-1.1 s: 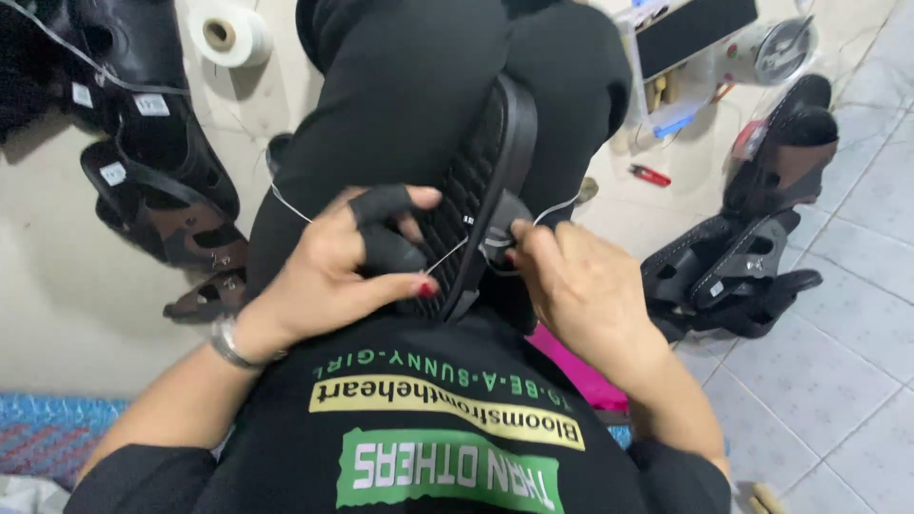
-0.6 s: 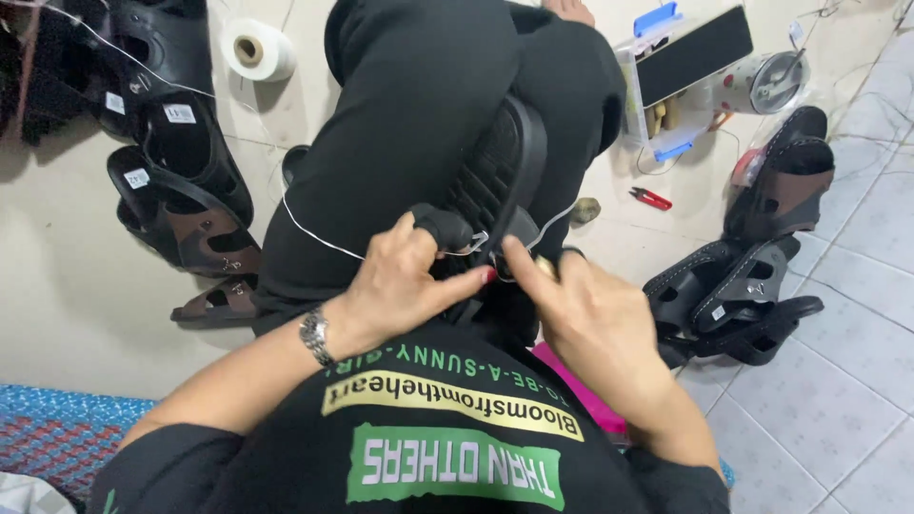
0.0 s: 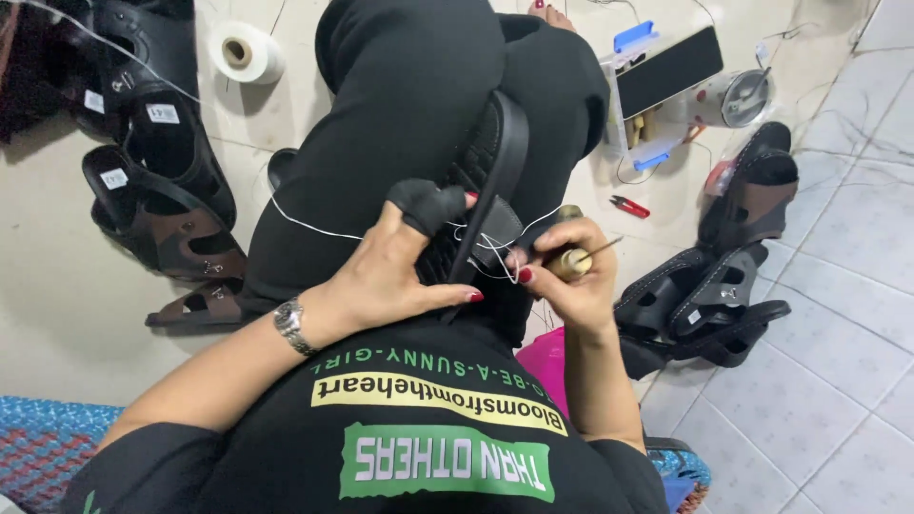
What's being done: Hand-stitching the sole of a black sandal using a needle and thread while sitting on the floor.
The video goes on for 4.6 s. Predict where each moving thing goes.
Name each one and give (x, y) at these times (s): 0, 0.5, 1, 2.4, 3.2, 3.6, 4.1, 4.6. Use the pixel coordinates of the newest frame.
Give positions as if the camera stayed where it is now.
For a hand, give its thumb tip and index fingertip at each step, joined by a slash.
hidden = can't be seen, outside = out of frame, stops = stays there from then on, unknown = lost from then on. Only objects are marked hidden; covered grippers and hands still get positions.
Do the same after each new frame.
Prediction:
black sandal sole with grey strap: (478, 203) (495, 215) (474, 219) (478, 219) (473, 226) (479, 222) (483, 212) (470, 219)
wooden-handled stitching awl: (574, 261) (589, 309) (830, 350) (563, 259) (551, 256) (525, 244) (523, 242) (596, 289)
white stitching thread: (490, 246) (507, 261) (493, 254) (481, 248) (481, 248) (481, 248) (482, 231) (491, 244)
left hand: (475, 297)/(468, 188) (485, 303)/(475, 202) (305, 177)/(271, 172) (447, 271)/(483, 137) (481, 279)/(508, 169) (477, 263)/(471, 179) (475, 256)/(469, 229) (442, 270)/(424, 169)
right hand: (512, 271)/(537, 243) (571, 315)/(558, 304) (816, 316)/(822, 324) (553, 274)/(530, 233) (552, 278)/(518, 228) (521, 255)/(526, 226) (526, 241)/(520, 226) (543, 309)/(584, 259)

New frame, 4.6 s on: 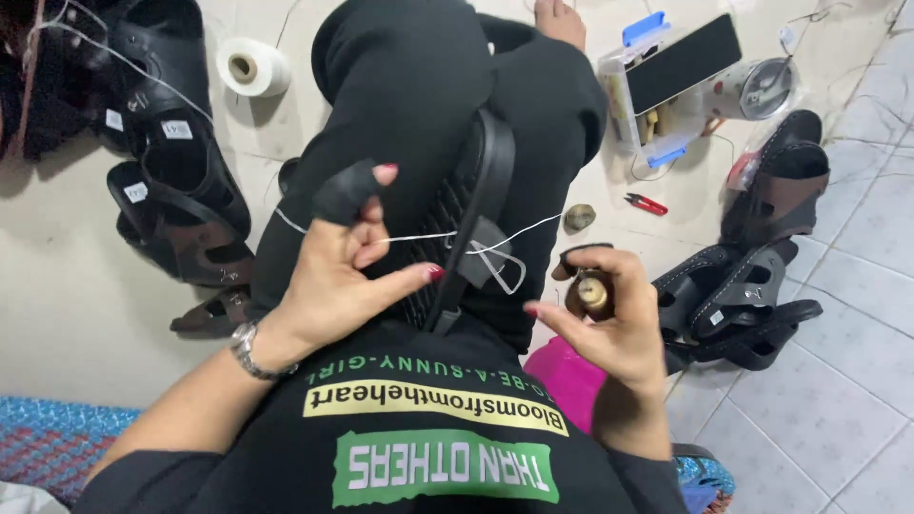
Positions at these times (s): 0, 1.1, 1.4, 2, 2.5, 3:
wooden-handled stitching awl: (591, 291) hidden hidden (650, 198) (564, 252) (560, 249)
white stitching thread: (478, 248) (490, 238) (490, 232) (486, 238) (479, 239) (490, 241)
left hand: (425, 279)/(396, 177) (382, 209)/(376, 183) (321, 180)/(321, 147) (456, 292)/(408, 303) (385, 211)/(368, 93) (460, 275)/(498, 152)
right hand: (536, 314)/(576, 259) (659, 234)/(655, 217) (694, 259)/(722, 218) (622, 174)/(621, 191) (553, 271)/(529, 231) (551, 269)/(518, 227)

